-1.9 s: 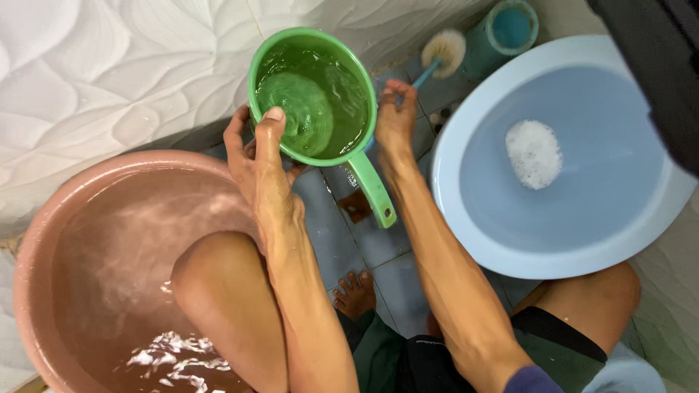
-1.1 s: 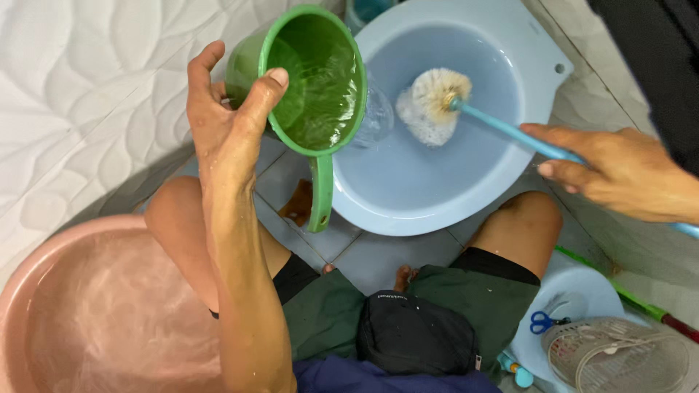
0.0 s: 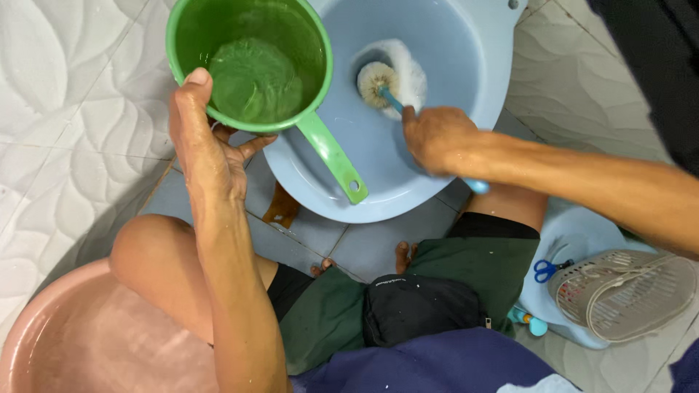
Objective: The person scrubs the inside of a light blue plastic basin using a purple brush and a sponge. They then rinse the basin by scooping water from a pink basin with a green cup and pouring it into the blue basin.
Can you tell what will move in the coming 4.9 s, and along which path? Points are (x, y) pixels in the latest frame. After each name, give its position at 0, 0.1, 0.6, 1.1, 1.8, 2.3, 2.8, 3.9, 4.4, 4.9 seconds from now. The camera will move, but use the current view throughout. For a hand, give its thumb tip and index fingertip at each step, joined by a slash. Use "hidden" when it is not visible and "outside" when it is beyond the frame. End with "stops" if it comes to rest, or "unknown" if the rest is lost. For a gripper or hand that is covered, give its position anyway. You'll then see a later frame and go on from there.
green plastic water dipper: (252, 63) (256, 66) (269, 73) (280, 78) (283, 76) (214, 80) (204, 108) (239, 143) stops
blue-handled toilet brush: (395, 104) (414, 123) (416, 103) (422, 117) (403, 120) (400, 114) (409, 99) (422, 76) (383, 75) (369, 48)
left hand: (197, 79)/(209, 67) (200, 81)/(212, 68) (211, 93)/(223, 79) (227, 95)/(237, 75) (228, 95)/(234, 71) (152, 87)/(178, 74) (177, 124)/(179, 115) (298, 89)/(283, 60) (294, 93)/(251, 40) (290, 99)/(252, 45)
right hand: (428, 145)/(418, 111) (452, 168)/(437, 126) (456, 147)/(436, 107) (457, 157)/(446, 124) (460, 165)/(435, 120) (460, 156)/(453, 136) (456, 134)/(434, 96) (417, 38)/(444, 70) (380, 28)/(393, 67) outside

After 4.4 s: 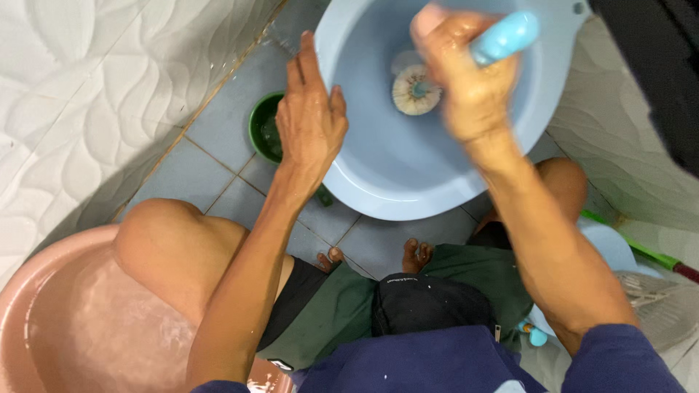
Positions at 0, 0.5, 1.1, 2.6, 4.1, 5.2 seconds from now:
blue-handled toilet brush: (424, 86) (403, 58) (400, 100) (496, 141) (510, 80) (450, 23)
left hand: (333, 95)/(301, 39) (329, 100)/(301, 44) (330, 94)/(298, 47) (344, 114)/(350, 109) (339, 112)/(348, 76) (331, 100)/(300, 41)
right hand: (437, 39)/(442, 78) outside outside/(492, 51) (655, 82)/(632, 132) outside/(574, 38) outside

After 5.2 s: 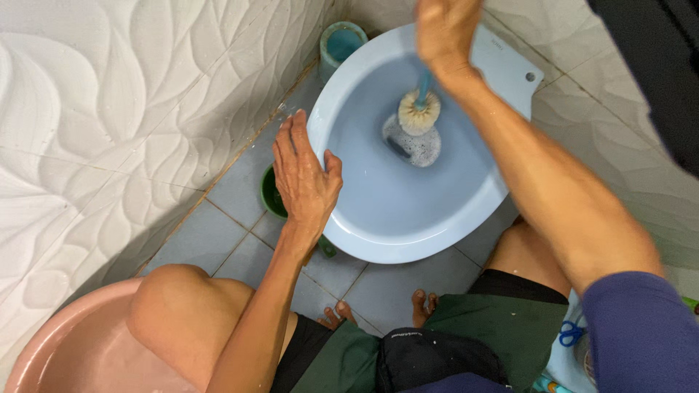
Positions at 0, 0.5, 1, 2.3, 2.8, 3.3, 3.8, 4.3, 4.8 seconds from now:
blue-handled toilet brush: (423, 90) (371, 78) (359, 124) (398, 193) (448, 219) (449, 190) (429, 157) (412, 119) (425, 145)
left hand: (327, 155)/(299, 111) (315, 159)/(295, 116) (304, 163)/(300, 117) (311, 148)/(315, 124) (366, 177)/(377, 170) (350, 168)/(365, 156) (344, 162)/(360, 152) (340, 159)/(356, 148) (350, 157)/(365, 152)
right hand: outside/(427, 22) outside outside (479, 171)/(470, 216) (549, 203)/(539, 244) (488, 197)/(488, 225) (438, 131)/(448, 163) (435, 34)/(438, 75) (427, 100)/(432, 129)

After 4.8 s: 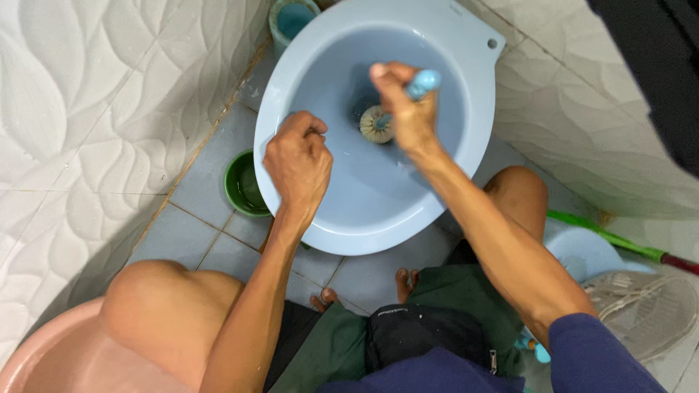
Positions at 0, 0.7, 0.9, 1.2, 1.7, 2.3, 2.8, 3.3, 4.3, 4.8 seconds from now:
blue-handled toilet brush: (383, 119) (403, 106) (376, 120) (410, 98) (432, 102) (439, 57) (431, 95) (450, 107) (428, 119) (416, 125)
left hand: (307, 139)/(323, 132) (409, 52)/(413, 56) (361, 70)/(375, 99) (432, 75)/(429, 104) (414, 28)/(420, 66) (477, 37)/(461, 72) (470, 48)/(446, 72) (398, 108)/(389, 71) (312, 130)/(320, 114) (309, 132)/(319, 116)
right hand: (379, 70)/(390, 100) (470, 60)/(471, 21) (468, 73)/(483, 45) (460, 80)/(480, 52) (462, 80)/(480, 52) (460, 77)/(476, 52) (473, 77)/(487, 39) (458, 12)/(465, 65) unknown

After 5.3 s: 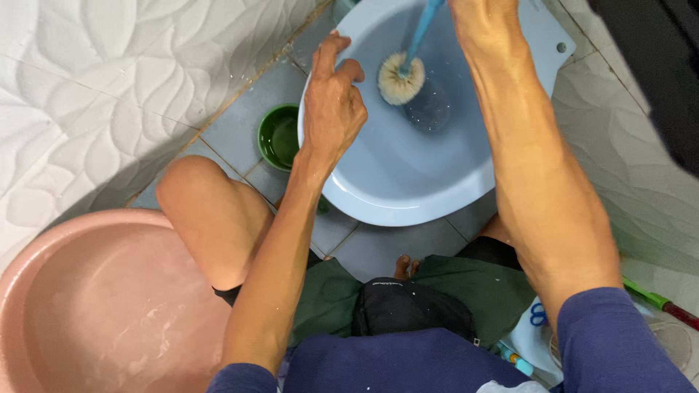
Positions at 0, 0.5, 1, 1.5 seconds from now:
blue-handled toilet brush: (415, 47) (409, 101) (438, 144) (466, 157)
right hand: outside/(381, 36) outside/(441, 54) (618, 81)/(577, 144) (565, 175)/(549, 230)

